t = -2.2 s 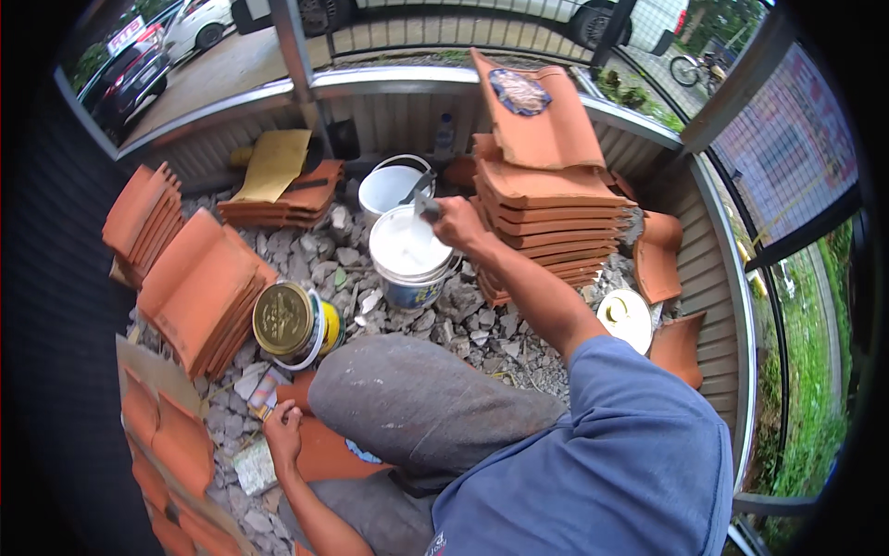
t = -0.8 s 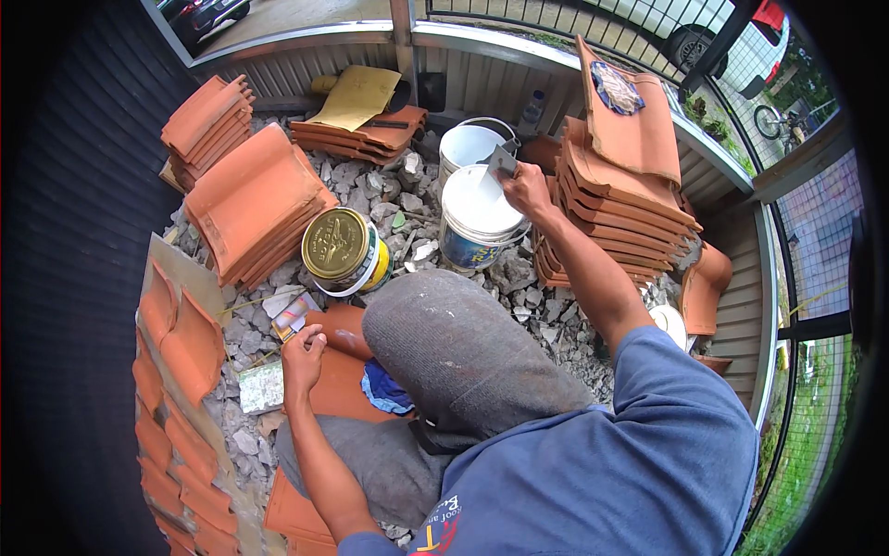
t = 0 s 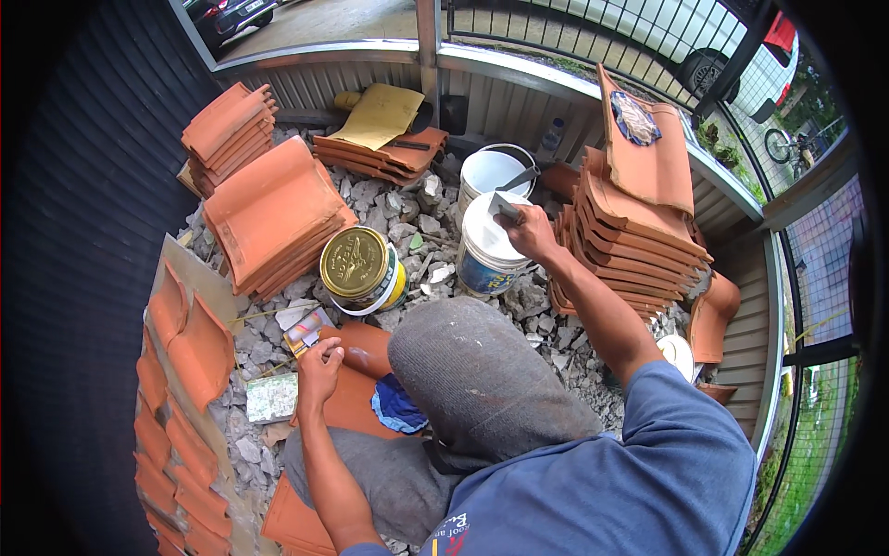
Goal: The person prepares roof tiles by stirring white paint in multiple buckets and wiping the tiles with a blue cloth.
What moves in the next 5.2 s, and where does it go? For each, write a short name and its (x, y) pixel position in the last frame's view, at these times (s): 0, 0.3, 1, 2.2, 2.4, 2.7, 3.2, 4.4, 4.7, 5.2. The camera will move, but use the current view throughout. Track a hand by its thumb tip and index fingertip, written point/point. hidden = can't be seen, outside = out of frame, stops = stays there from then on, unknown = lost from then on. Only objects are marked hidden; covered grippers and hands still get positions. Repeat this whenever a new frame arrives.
flat metal stirring strip: (499, 211) (502, 218) (506, 200) (511, 197) (516, 204) (520, 228) (515, 209) (505, 219) (514, 201) (521, 200)
right hand: (502, 220)/(500, 212) (497, 222)/(498, 222) (512, 202)/(515, 203) (515, 198)/(516, 194) (522, 209)/(522, 204) (521, 239)/(524, 233) (516, 218)/(517, 214) (504, 225)/(502, 218) (517, 199)/(518, 195) (525, 204)/(526, 201)

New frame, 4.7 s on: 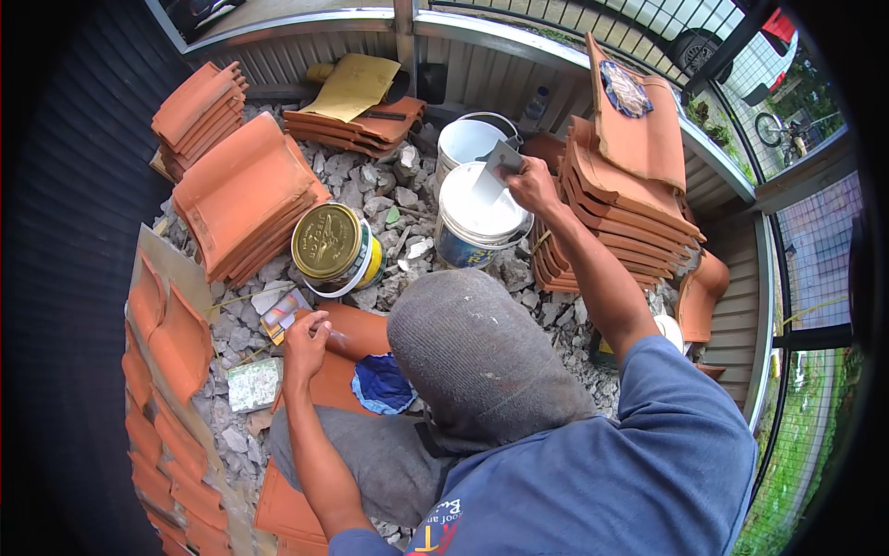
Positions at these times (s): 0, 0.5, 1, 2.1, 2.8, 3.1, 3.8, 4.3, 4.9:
flat metal stirring strip: (496, 171) (503, 170) (504, 187) (566, 118) (508, 176) (490, 179) (530, 173) (525, 176) (534, 165)
blue cloth: (382, 384) (382, 384) (382, 384) (382, 384) (382, 384) (382, 384) (382, 384) (372, 371) (293, 364)
left hand: (327, 323)/(324, 313) (325, 323)/(323, 313) (328, 319)/(326, 309) (332, 314)/(330, 305) (327, 330)/(324, 319) (316, 363)/(315, 349) (308, 350)/(305, 347) (398, 387)/(408, 370) (320, 352)/(291, 338)
right hand: (498, 169)/(500, 165) (507, 175)/(508, 171) (503, 184)/(502, 185) (603, 98)/(605, 98) (508, 178)/(510, 171) (493, 183)/(496, 178) (527, 174)/(532, 171) (521, 174)/(529, 181) (531, 171)/(539, 172)

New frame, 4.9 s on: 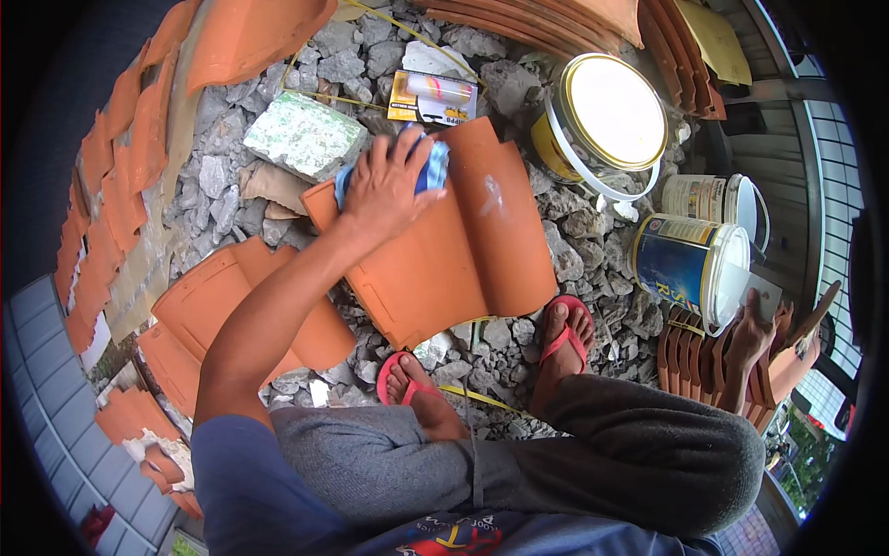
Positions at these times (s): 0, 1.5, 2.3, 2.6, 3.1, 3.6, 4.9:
blue cloth: (403, 170) (466, 169) (469, 166) stops
left hand: (438, 183)/(423, 132) (454, 183)/(475, 148) (458, 182)/(479, 146) (461, 183)/(479, 147) stops
right hand: (748, 290)/(745, 293) (733, 282)/(728, 283) (746, 287)/(750, 280) (748, 276)/(749, 272) (747, 283)/(740, 283) (749, 275)/(742, 281) (739, 277)/(737, 272)

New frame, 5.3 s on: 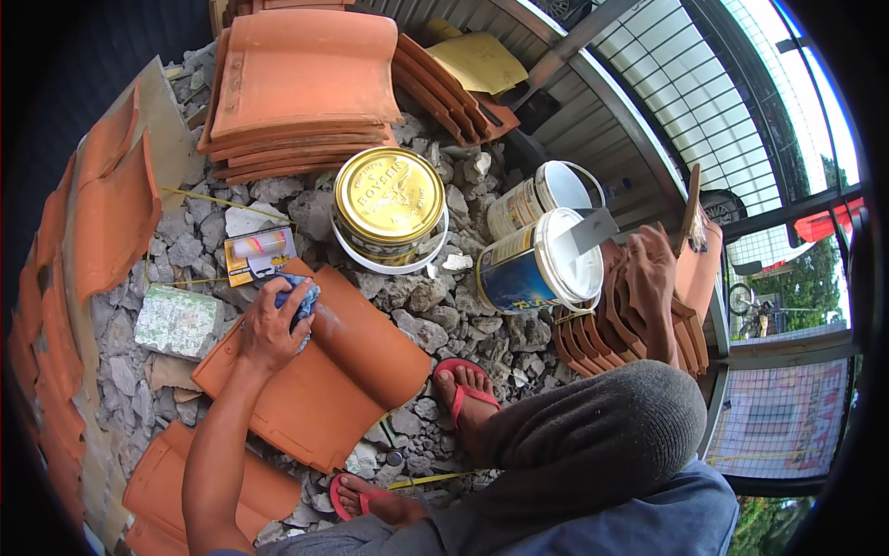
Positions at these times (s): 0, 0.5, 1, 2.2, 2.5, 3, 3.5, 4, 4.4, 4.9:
flat metal stirring strip: (585, 235) (585, 235) (585, 235) (585, 235) (585, 235) (578, 239) (582, 246) (596, 243) (587, 257) (597, 258)
blue cloth: (297, 304) (347, 338) (435, 356) (326, 370) (304, 369) (265, 352) stops
left hand: (305, 321)/(304, 286) (341, 311)/(337, 293) (441, 345)/(435, 328) (423, 396)/(409, 384) (358, 354)/(344, 353) (294, 322)/(280, 326) (290, 319)/(282, 322) stops
right hand: (624, 238)/(628, 230) (586, 256)/(551, 227) (465, 327)/(418, 301) (446, 381)/(417, 340) (561, 251)/(563, 235) (591, 234)/(601, 216) (586, 243)/(591, 238) (606, 238)/(608, 230) (601, 260)/(599, 255) (616, 238)/(619, 251)

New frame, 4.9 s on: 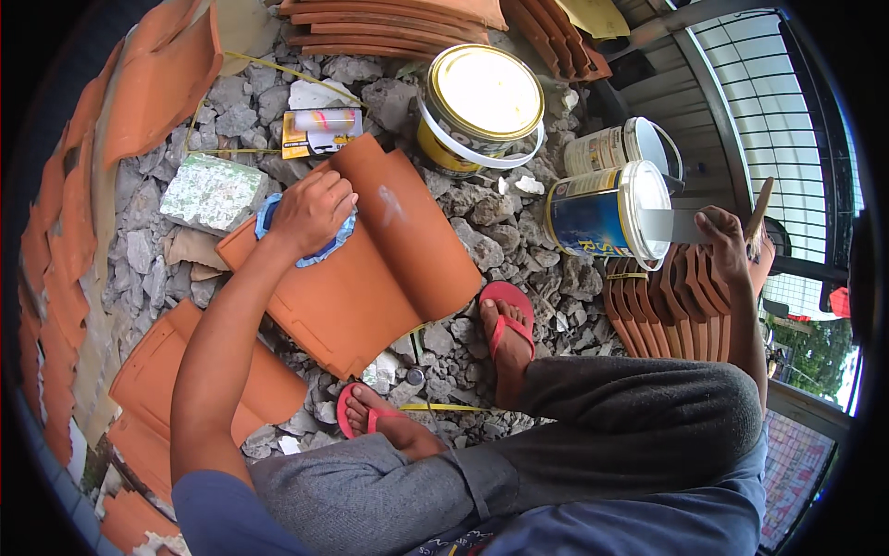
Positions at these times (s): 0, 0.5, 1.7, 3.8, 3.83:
flat metal stirring strip: (675, 225) (666, 196) (675, 198) (664, 211) (667, 210)
right hand: (698, 212)/(696, 226) (685, 188)/(686, 191) (701, 184)/(697, 188) (681, 193)/(685, 197) (684, 193)/(689, 197)

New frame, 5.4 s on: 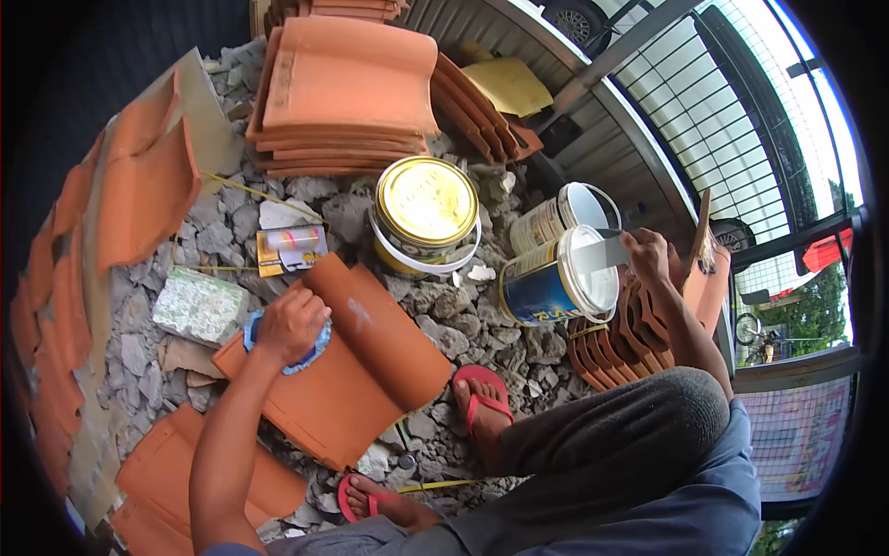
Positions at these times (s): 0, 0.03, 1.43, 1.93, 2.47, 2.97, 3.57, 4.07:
right hand: (624, 235)/(629, 242) (623, 234)/(628, 241) (610, 227)/(606, 235) (615, 233)/(616, 235) (608, 233)/(613, 236) (613, 221)/(610, 228) (617, 233)/(617, 236) (603, 240)/(605, 240)

